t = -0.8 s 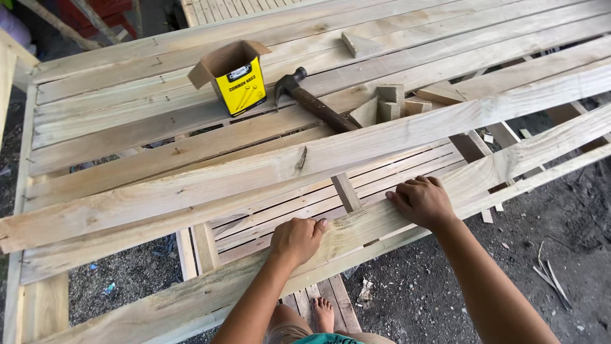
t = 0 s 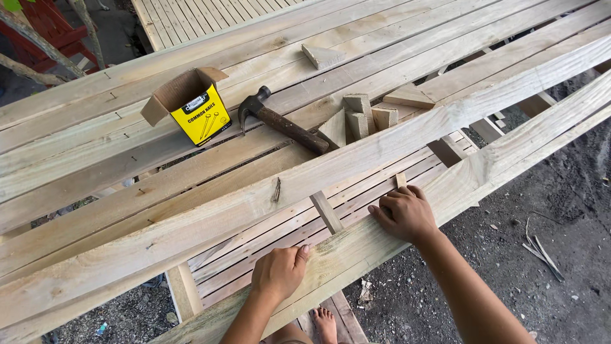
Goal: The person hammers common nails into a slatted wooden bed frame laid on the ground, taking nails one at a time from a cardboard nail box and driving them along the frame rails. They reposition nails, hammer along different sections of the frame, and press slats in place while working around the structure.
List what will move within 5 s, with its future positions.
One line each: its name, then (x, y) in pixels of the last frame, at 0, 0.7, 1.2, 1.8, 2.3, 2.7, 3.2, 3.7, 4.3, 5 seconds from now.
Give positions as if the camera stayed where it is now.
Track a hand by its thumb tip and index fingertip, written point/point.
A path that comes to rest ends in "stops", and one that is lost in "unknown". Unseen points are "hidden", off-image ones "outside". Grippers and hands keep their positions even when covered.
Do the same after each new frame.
long pale wooden slat: (374, 239) (404, 224) (411, 211) (442, 197) (439, 194) (440, 195) (441, 191) (467, 179) (476, 177) (455, 165)
left hand: (308, 246)/(299, 263) (354, 179)/(340, 141) (351, 171)/(334, 135) (437, 240)/(397, 193) (432, 240)/(399, 201) (417, 207)/(408, 189) (400, 199)/(402, 182) (417, 187)/(400, 205) (425, 189)/(408, 209) (399, 175)/(383, 194)
right hand: (372, 207)/(388, 215) (389, 192)/(407, 202) (389, 188)/(410, 206) (429, 190)/(426, 175) (428, 191)/(425, 175) (423, 191)/(423, 181) (400, 184)/(402, 181) (463, 190)/(483, 192) (472, 198)/(487, 193) (444, 184)/(460, 185)

